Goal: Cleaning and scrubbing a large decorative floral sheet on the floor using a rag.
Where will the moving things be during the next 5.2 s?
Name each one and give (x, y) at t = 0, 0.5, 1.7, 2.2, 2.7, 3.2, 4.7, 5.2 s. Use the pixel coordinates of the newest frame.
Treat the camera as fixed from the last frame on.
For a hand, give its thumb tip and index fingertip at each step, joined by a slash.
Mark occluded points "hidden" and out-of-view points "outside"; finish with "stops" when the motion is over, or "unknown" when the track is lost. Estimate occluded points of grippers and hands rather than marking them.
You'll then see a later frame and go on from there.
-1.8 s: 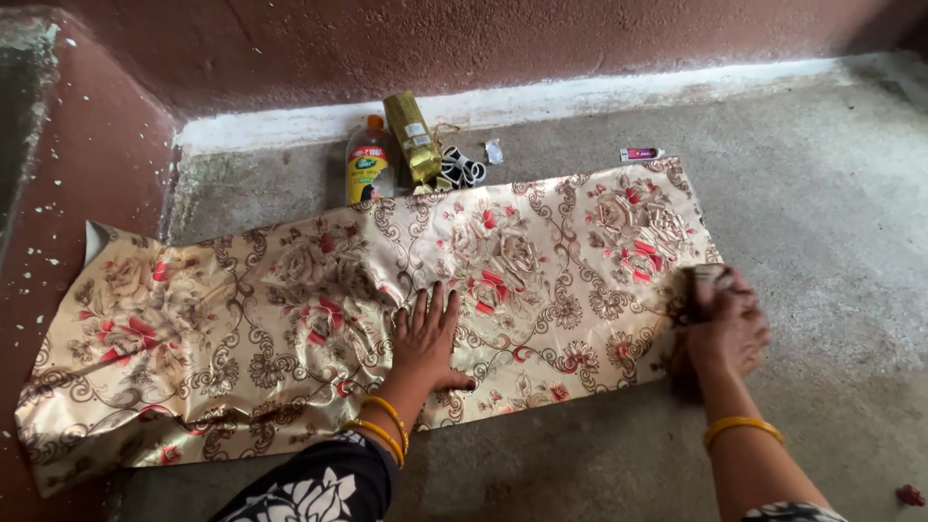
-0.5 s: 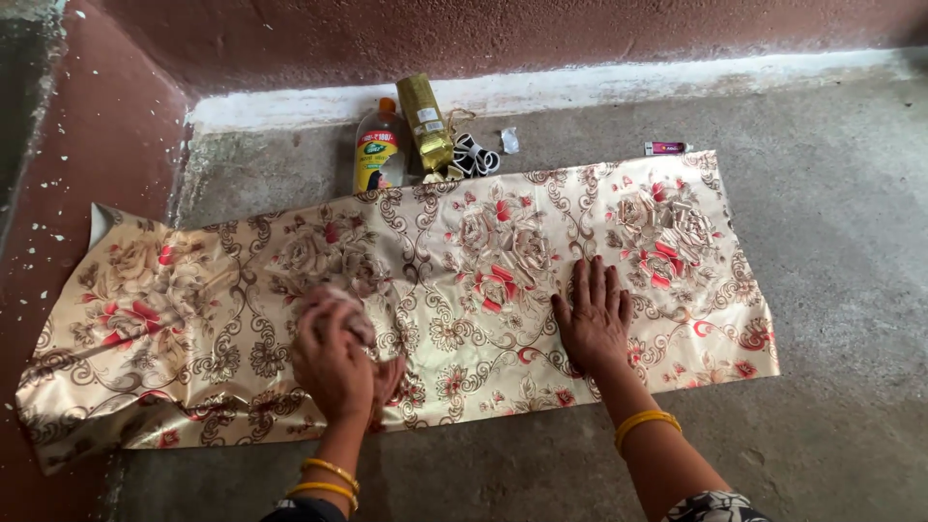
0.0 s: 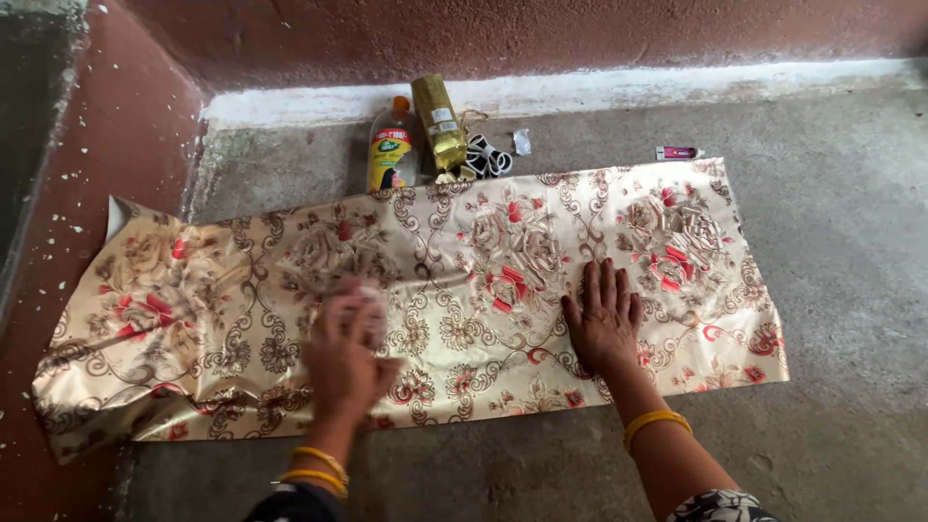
pink checked rag: (360, 316) (434, 298) (412, 273) (346, 246) (471, 203) (459, 224) (720, 302) (716, 341)
left hand: (392, 341)/(373, 308) (428, 313)/(437, 291) (386, 343)/(349, 261) (385, 353)/(350, 256) (351, 336)/(351, 241) (374, 354)/(363, 240) (379, 352)/(370, 237) (386, 346)/(367, 239)
right hand: (566, 297)/(595, 261) (564, 298)/(593, 262) (396, 316)/(393, 266) (367, 287)/(339, 239) (468, 237)/(474, 183) (476, 255)/(456, 212) (710, 306)/(753, 269) (707, 342)/(764, 311)

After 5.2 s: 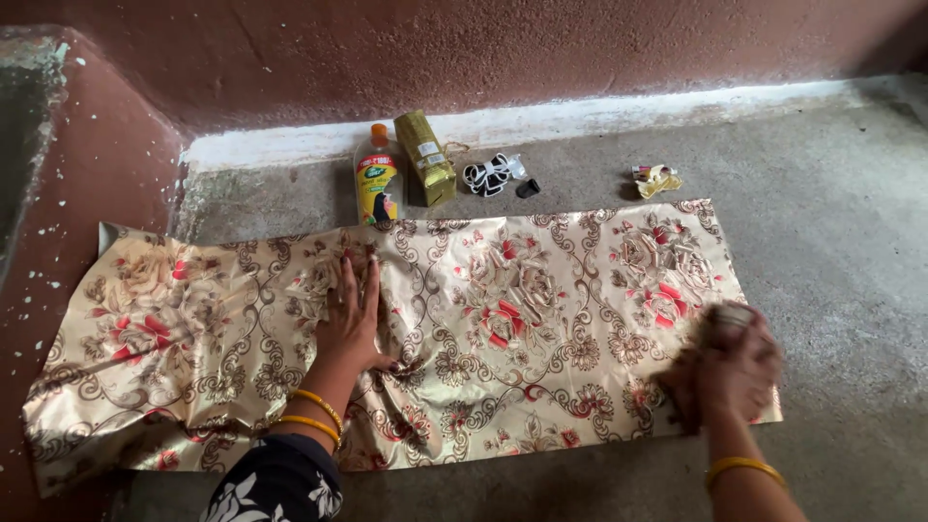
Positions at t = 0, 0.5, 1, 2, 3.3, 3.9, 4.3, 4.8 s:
pink checked rag: (716, 345) (495, 320) (397, 349) (333, 298) (303, 245) (235, 314) (218, 362) (257, 362)
left hand: (393, 365)/(370, 260) (399, 361)/(371, 272) (373, 331)/(367, 291) (381, 329)/(335, 280) (323, 279)/(318, 239) (263, 347)/(252, 311) (249, 392)/(235, 356) (281, 383)/(268, 337)
right hand: (708, 347)/(761, 314) (491, 330)/(478, 322) (407, 369)/(385, 321) (386, 323)/(385, 280) (396, 329)/(400, 284) (392, 333)/(393, 286) (389, 337)/(389, 290) (387, 337)/(387, 292)

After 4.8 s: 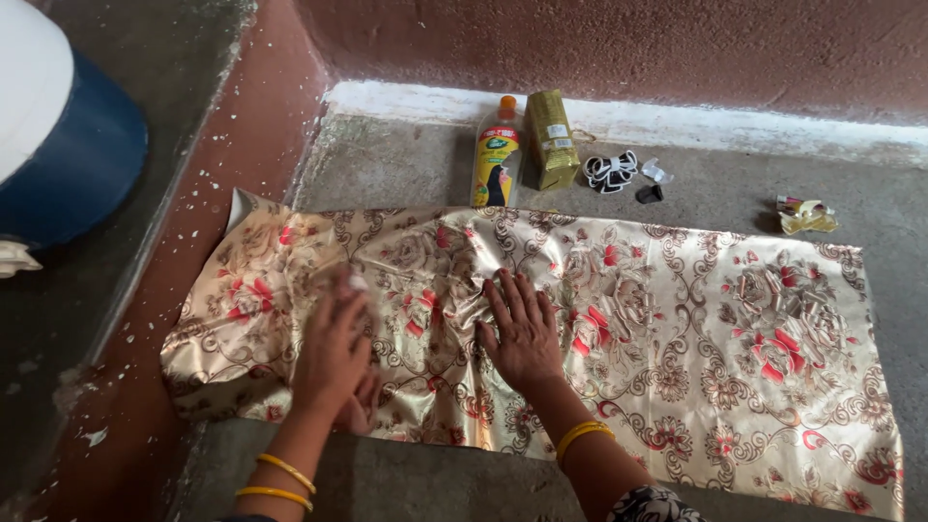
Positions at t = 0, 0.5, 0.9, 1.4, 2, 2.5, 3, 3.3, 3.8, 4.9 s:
pink checked rag: (349, 312) (300, 332) (424, 364) (442, 334) (446, 335) (446, 336) (444, 333) (447, 331) (452, 330) (436, 92)
shiny gold floral sheet: (515, 341) (515, 341) (515, 341) (515, 341) (515, 341) (515, 341) (515, 341) (515, 341) (519, 347) (586, 473)
left hand: (367, 339)/(365, 291) (326, 347)/(312, 313) (419, 330)/(405, 274) (253, 287)/(171, 229) (252, 273)/(186, 207) (270, 283)/(218, 210) (308, 267)/(269, 203) (325, 236)/(285, 159) (308, 218)/(293, 202) (349, 57)/(376, 44)
right hand: (480, 325)/(490, 280) (480, 325)/(490, 281) (398, 298)/(415, 264) (424, 338)/(454, 281) (424, 340)/(455, 287) (425, 342)/(455, 291) (427, 343)/(455, 292) (431, 341)/(455, 291) (438, 344)/(462, 291) (382, 158)/(427, 16)

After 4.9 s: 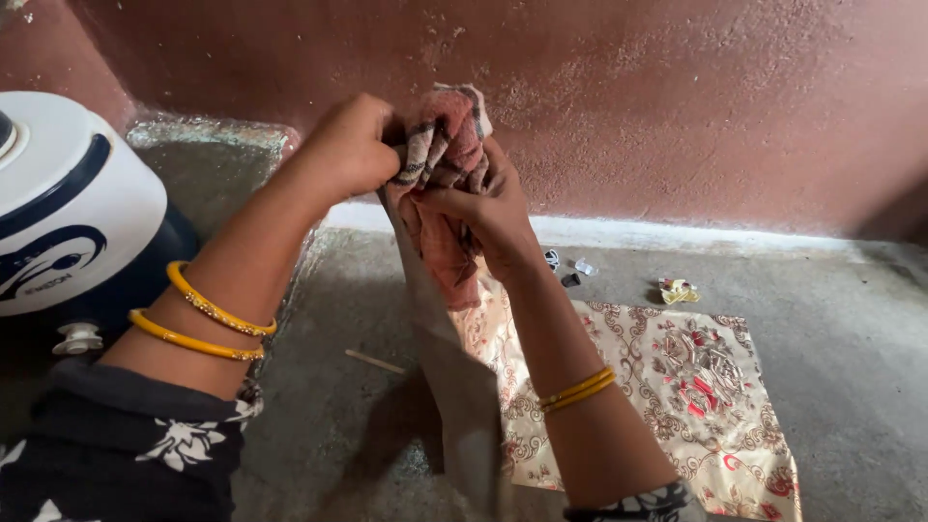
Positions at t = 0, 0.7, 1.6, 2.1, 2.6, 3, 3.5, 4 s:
pink checked rag: (447, 167) (512, 198) (530, 92) (503, 106) (495, 131) (508, 139) (558, 246) (532, 186)
shiny gold floral sheet: (558, 384) (562, 359) (583, 373) (583, 378) (577, 360) (535, 362) (521, 353) (530, 355)
left hand: (394, 160)/(407, 153) (442, 73)/(450, 64) (501, 73)/(537, 72) (476, 67)/(513, 84) (480, 88)/(505, 114) (494, 108)/(491, 129) (472, 69)/(472, 98) (512, 91)/(502, 107)
right hand: (423, 197)/(439, 136) (486, 218)/(496, 193) (509, 112)/(566, 58) (489, 141)/(523, 86) (490, 164)/(568, 66) (508, 145)/(557, 60) (552, 241)/(569, 185) (552, 177)/(567, 124)

